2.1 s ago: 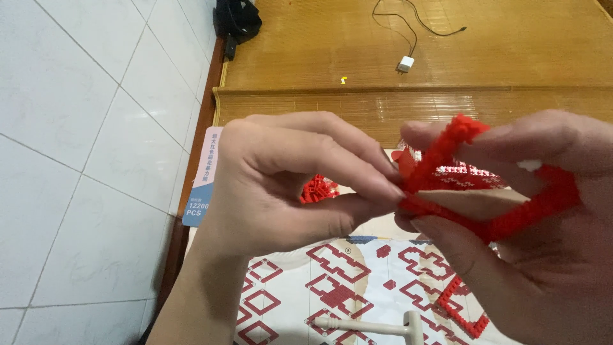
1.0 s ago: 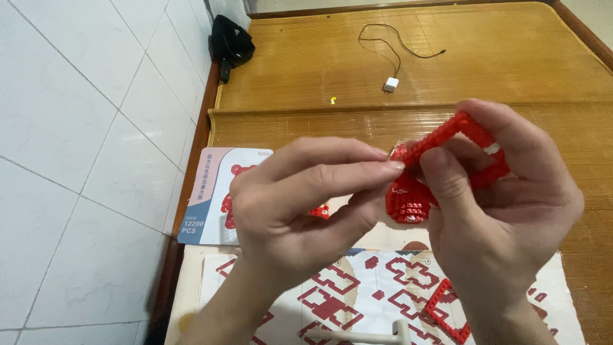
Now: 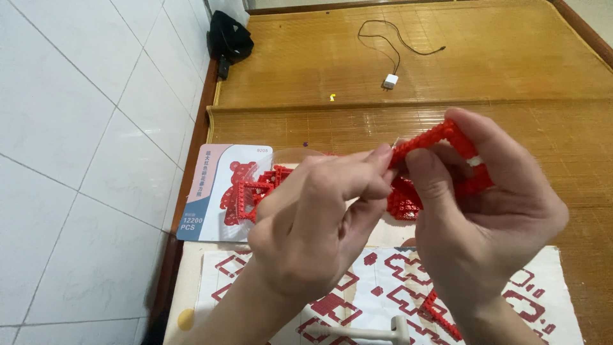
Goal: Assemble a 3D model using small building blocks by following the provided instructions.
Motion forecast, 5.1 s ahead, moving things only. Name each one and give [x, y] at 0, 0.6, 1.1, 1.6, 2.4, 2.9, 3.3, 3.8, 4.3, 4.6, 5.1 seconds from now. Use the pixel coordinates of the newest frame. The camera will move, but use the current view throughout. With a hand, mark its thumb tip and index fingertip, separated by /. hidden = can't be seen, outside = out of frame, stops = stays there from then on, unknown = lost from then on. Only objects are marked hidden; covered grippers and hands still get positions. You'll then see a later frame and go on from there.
red square block frame: [443, 163] [385, 168] [419, 229] [409, 240] [403, 240] [407, 245] [405, 243] [392, 239] [406, 240] stops
left hand: [385, 176]/[377, 177] [342, 171]/[322, 157] [381, 242]/[373, 231] [375, 244]/[371, 234] [371, 238]/[363, 237] [373, 244]/[364, 242] [376, 242]/[371, 234] [366, 235]/[363, 229] [374, 245]/[371, 228] stops
right hand: [416, 146]/[454, 114] [367, 153]/[382, 127] [403, 216]/[425, 186] [399, 233]/[420, 211] [397, 230]/[416, 213] [401, 240]/[424, 223] [401, 239]/[420, 221] [384, 242]/[389, 230] [419, 230]/[427, 229] [416, 227]/[425, 232] [415, 229]/[423, 233]

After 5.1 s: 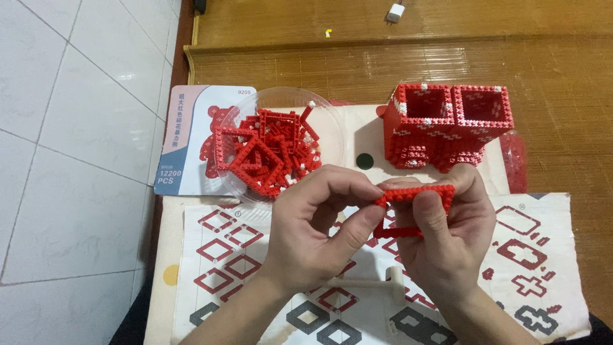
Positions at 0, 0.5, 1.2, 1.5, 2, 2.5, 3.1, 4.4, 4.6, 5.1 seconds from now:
red square block frame: [413, 210] [406, 191] [373, 202] [353, 209] [357, 217] [360, 222] [353, 224] stops
small white plastic mallet: [364, 284] [364, 284] [360, 288] [338, 240] [308, 217] [308, 211] [306, 209] [304, 205] [309, 208] [312, 209]
left hand: [377, 210]/[374, 197] [375, 199]/[378, 180] [345, 276]/[342, 251] [309, 250]/[319, 241] [279, 236]/[309, 214] [292, 218]/[297, 208] [298, 215]/[309, 199] [294, 218]/[311, 202] stops
right hand: [427, 195]/[436, 198] [414, 171]/[415, 181] [362, 184]/[368, 175] [351, 224]/[353, 189] [358, 250]/[350, 205] [348, 244]/[358, 199] [339, 245]/[353, 201] [337, 248]/[350, 203] stops

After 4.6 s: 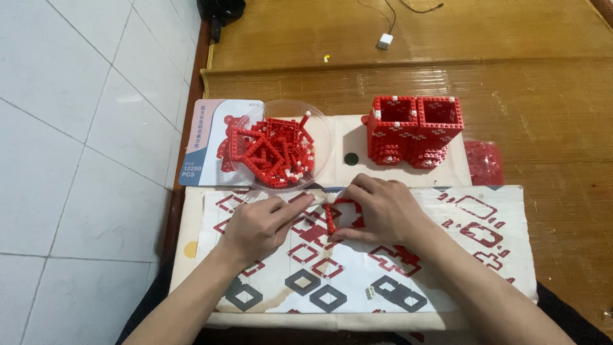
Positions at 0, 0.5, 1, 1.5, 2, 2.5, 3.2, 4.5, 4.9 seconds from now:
red square block frame: [345, 217] [344, 216] [343, 215] [358, 212] [351, 200] [341, 184] [327, 154] [339, 179] [315, 169]
small white plastic mallet: [308, 199] [311, 201] [303, 201] [309, 229] [305, 264] stops
left hand: [296, 210]/[311, 197] [297, 212]/[313, 198] [292, 210]/[308, 197] [299, 229]/[302, 222] [346, 212]/[350, 201] [333, 202]/[329, 168] [328, 190]/[303, 142] [326, 209]/[317, 172] [288, 186]/[296, 172]
right hand: [332, 238]/[344, 200] [330, 239]/[344, 199] [331, 239]/[345, 198] [348, 217]/[362, 193] [343, 208]/[356, 202] [362, 169]/[356, 168] [339, 183]/[343, 133] [367, 206]/[369, 131] [422, 142]/[445, 85]

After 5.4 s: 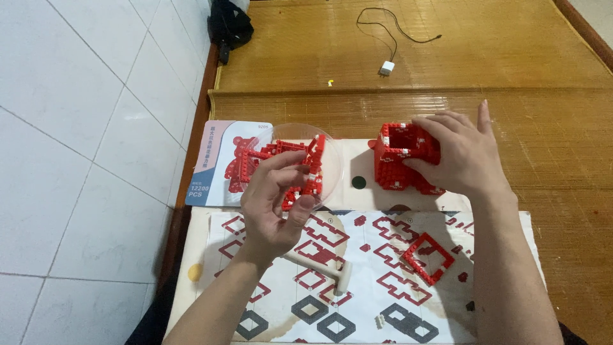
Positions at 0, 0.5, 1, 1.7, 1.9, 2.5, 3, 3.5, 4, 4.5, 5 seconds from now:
red square block frame: [314, 163] [312, 165] [289, 153] [187, 140] [164, 144] [313, 203] [327, 233] [348, 201] [351, 183] [341, 202] [339, 197]
red square block frame: [428, 259] [428, 259] [428, 259] [428, 259] [428, 259] [428, 259] [428, 259] [428, 259] [428, 259] [420, 247] [393, 193]
left hand: [310, 197]/[308, 181] [305, 200]/[297, 164] [285, 192]/[268, 144] [157, 183]/[174, 104] [128, 188]/[161, 102] [295, 225]/[312, 160] [294, 243]/[340, 192] [358, 226]/[354, 176] [352, 216]/[334, 167] [343, 229]/[324, 189] [341, 231]/[320, 193]
right hand: [405, 166]/[415, 120] [402, 165]/[414, 121] [406, 166]/[410, 123] [329, 278]/[334, 258] [334, 288]/[321, 255] [361, 220]/[360, 213] [342, 226]/[338, 220] [342, 216]/[350, 208] [356, 203]/[366, 197] [426, 273]/[436, 248] [390, 224]/[374, 168]

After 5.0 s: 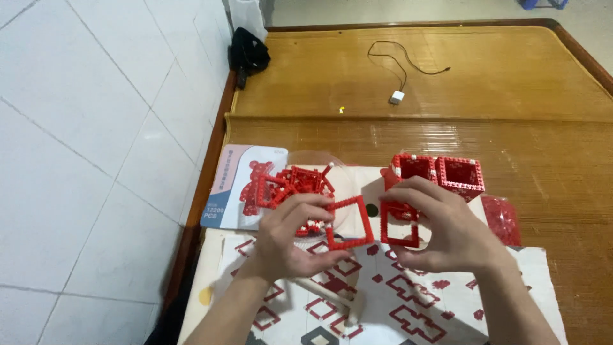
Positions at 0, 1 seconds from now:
left hand: [350, 256]/[330, 219] [346, 246]/[345, 203]
right hand: [397, 251]/[382, 196] [372, 247]/[386, 192]

